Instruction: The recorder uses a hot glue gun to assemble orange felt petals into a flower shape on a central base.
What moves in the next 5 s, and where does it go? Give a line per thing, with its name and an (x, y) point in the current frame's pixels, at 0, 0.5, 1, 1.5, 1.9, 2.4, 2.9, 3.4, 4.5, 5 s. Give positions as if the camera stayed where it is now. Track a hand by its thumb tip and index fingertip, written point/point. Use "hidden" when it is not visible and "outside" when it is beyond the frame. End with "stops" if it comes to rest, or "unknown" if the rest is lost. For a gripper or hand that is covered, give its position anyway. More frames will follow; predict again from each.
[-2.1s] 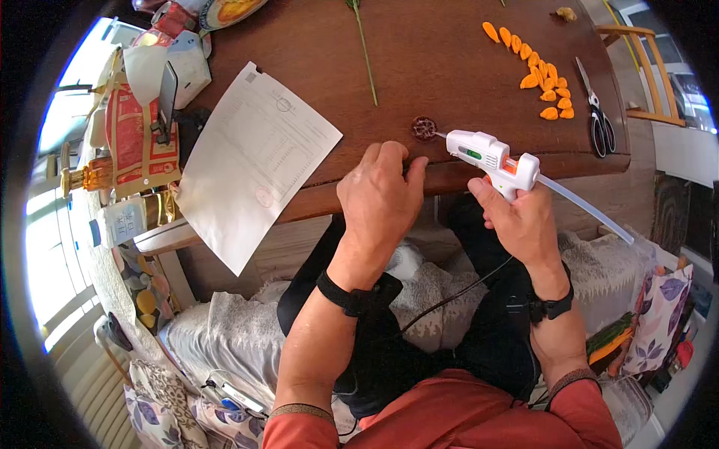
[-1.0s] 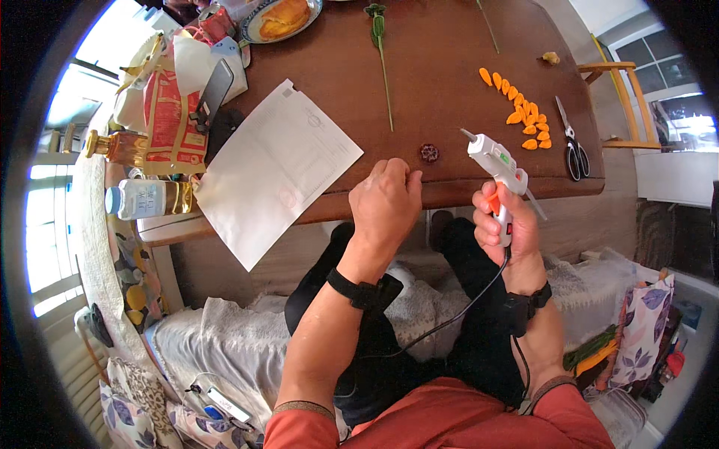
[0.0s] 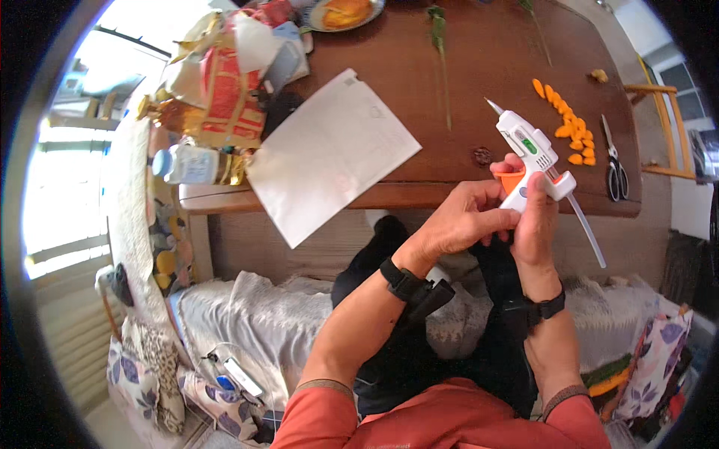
white hot glue gun: (530, 155) (286, 166) (281, 166) (283, 163) (285, 162) (301, 160) stops
orange felt petal: (575, 159) (575, 159) (575, 159) (575, 159) (575, 159) (559, 159) (556, 165) (555, 171) (517, 155) (505, 148)
orange felt petal: (563, 131) (563, 131) (563, 131) (563, 131) (563, 131) (563, 131) (563, 131) (561, 131) (446, 161) (460, 164)
left hand: (518, 216)/(516, 215) (307, 194)/(316, 190) (289, 179)/(290, 178) (279, 176)/(279, 173) (270, 184)/(271, 180) (281, 182)/(280, 181) (459, 190)/(451, 182) (544, 131)/(541, 124) (428, 162)/(425, 157) (448, 167)/(443, 165)
right hand: (542, 172)/(510, 155) (372, 251)/(373, 237) (406, 283)/(406, 272) (451, 276)/(449, 263) (563, 188)/(560, 184) (555, 162)/(561, 154) (554, 171)/(557, 166) (555, 177)/(552, 170) (525, 156)/(519, 152) (515, 147)/(510, 145)

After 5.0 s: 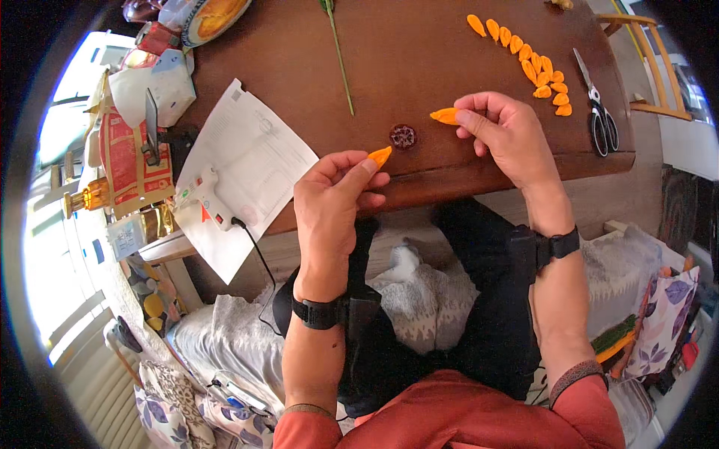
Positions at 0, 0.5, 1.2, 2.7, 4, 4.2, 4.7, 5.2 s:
orange felt petal: (445, 116) (428, 130) (431, 146) (413, 144) (409, 147) (409, 147) (405, 148) (411, 156)
orange felt petal: (380, 156) (394, 166) (375, 141) (385, 142) stops
left hand: (370, 158)/(368, 155) (386, 167)/(382, 167) (359, 134)/(361, 131) (372, 132)/(372, 132) (374, 135)/(372, 136) (378, 136)/(368, 136) stops
right hand: (459, 112)/(455, 109) (439, 124)/(439, 118) (444, 142)/(442, 142) (426, 138)/(425, 138) (422, 143)/(425, 143) (422, 143)/(427, 144) (409, 142)/(426, 139) (422, 136)/(437, 137)

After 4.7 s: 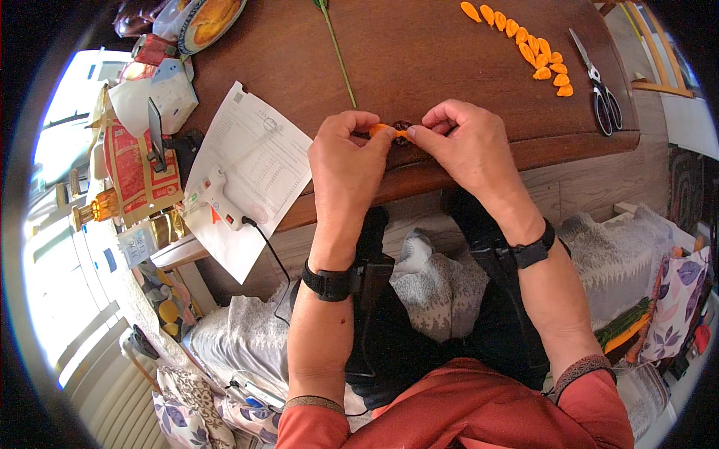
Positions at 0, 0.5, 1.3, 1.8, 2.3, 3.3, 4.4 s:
orange felt petal: (565, 91) (565, 91) (555, 81) (528, 89) (504, 112) (412, 180) (384, 145)
orange felt petal: (561, 80) (561, 80) (561, 80) (532, 89) (510, 112) (426, 170) (415, 114)
left hand: (386, 128)/(370, 123) (386, 125)/(371, 121) (344, 110)/(335, 109) (423, 125)/(419, 123) (475, 149)/(482, 129) (420, 177)/(422, 169) (380, 148)/(380, 150)
right hand: (412, 130)/(429, 126) (425, 123)/(439, 123) (548, 86)/(558, 78) (525, 91)/(532, 87) (511, 113)/(512, 107) (436, 157)/(431, 152) (427, 104)/(421, 102)

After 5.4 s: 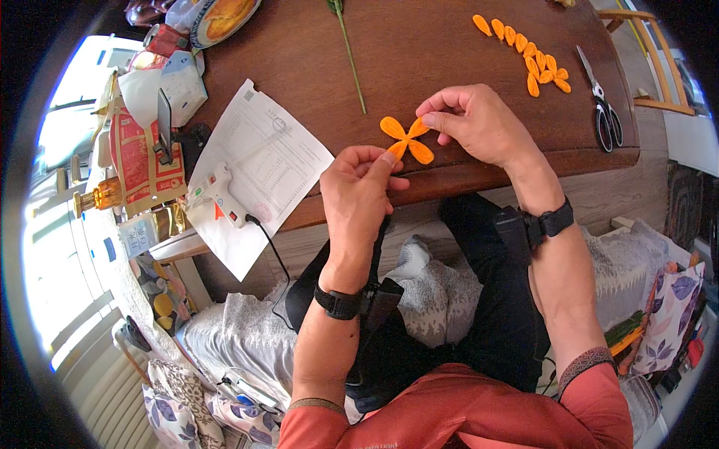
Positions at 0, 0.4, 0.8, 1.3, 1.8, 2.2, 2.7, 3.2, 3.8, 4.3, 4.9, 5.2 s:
orange felt petal: (397, 149) (396, 148) (396, 148) (397, 149) (396, 148) (398, 146) (398, 144) (400, 140) stops
orange felt petal: (419, 128) (417, 128) (416, 129) (416, 131) (414, 131) (415, 129) (418, 125) (420, 124) (428, 110) stops
orange felt petal: (532, 85) (532, 85) (532, 85) (532, 85) (532, 85) (532, 85) (532, 85) (532, 85) (532, 85) (532, 85) (525, 66) (483, 101)
orange felt petal: (546, 76) (546, 76) (546, 76) (546, 76) (546, 76) (546, 76) (546, 76) (546, 76) (546, 76) (546, 77) (528, 71) (493, 109)
left hand: (389, 151)/(388, 154) (388, 149)/(387, 153) (389, 148)/(388, 152) (391, 147)/(389, 152) (390, 147)/(388, 155) (390, 145)/(386, 153) (395, 138)/(381, 144) (397, 137)/(382, 144) (366, 124)/(363, 129) (349, 120)/(348, 121) (398, 139)/(392, 136) (428, 144)/(421, 138)
right hand: (424, 116)/(421, 117) (423, 117)/(421, 117) (422, 119)/(420, 117) (420, 124)/(422, 120) (419, 122)/(421, 117) (420, 122)/(420, 113) (413, 130)/(429, 115) (412, 130)/(426, 117) (524, 85)/(512, 92) (539, 82)/(537, 83) (519, 72)/(524, 67) (493, 108)/(493, 98)

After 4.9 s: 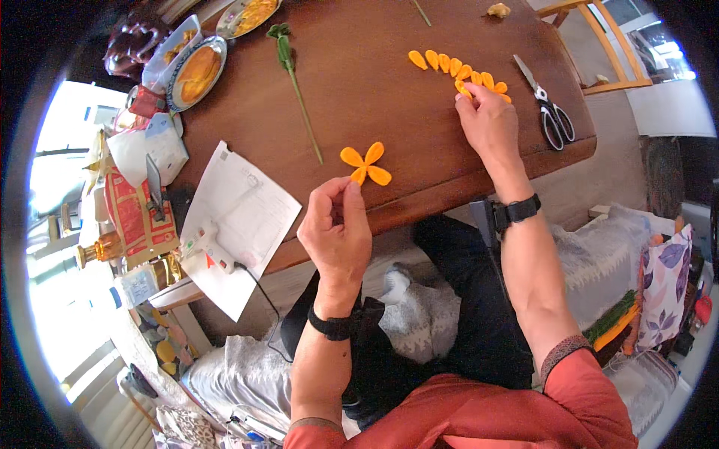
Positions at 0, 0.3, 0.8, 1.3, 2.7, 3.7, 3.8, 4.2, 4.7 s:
orange felt petal: (463, 90) (426, 132) (436, 194) (437, 190) (344, 168) (352, 167) (352, 167) (356, 167) (358, 168)
orange felt petal: (467, 93) (436, 138) (441, 193) (443, 188) (389, 159) (380, 162) stops
left hand: (351, 183)/(346, 181) (378, 183)/(372, 178) (431, 198)/(425, 186) (434, 193)/(425, 192) (335, 169)/(333, 163) (344, 167)/(340, 163) stops
right hand: (459, 95)/(465, 89) (438, 136)/(438, 126) (453, 190)/(444, 183) (452, 189)/(443, 180) (404, 156)/(401, 152) (396, 158)/(395, 153) stops

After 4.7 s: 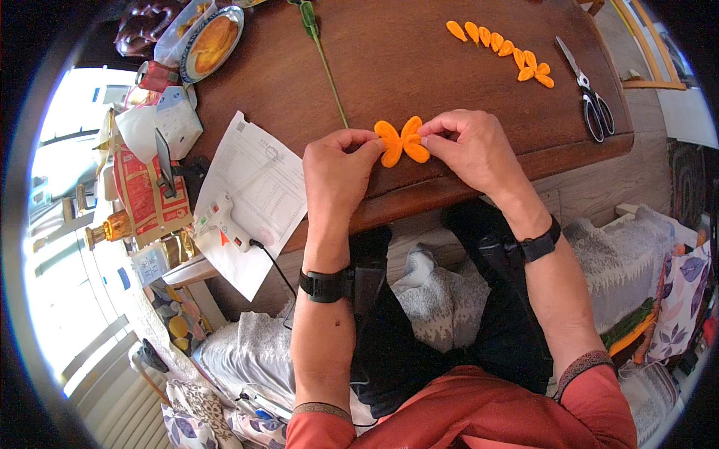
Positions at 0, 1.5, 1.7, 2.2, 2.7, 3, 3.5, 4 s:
orange felt petal: (545, 81) (545, 81) (545, 81) (542, 82) (529, 80) (510, 97) (421, 145) hidden
orange felt petal: (526, 74) (526, 74) (526, 74) (526, 74) (522, 75) (505, 90) (444, 150) (457, 155)
left hand: (377, 142)/(371, 140) (375, 136)/(366, 134) (377, 139)/(367, 133) (346, 131)/(344, 126) (371, 139)/(367, 135) (441, 167)/(440, 157) (422, 143)/(430, 131) (382, 124)/(383, 113)
right hand: (426, 137)/(426, 131) (427, 138)/(422, 132) (446, 127)/(440, 121) (546, 82)/(549, 78) (523, 86)/(528, 77) (509, 100)/(513, 95) (448, 155)/(445, 153) (458, 159)/(457, 158)

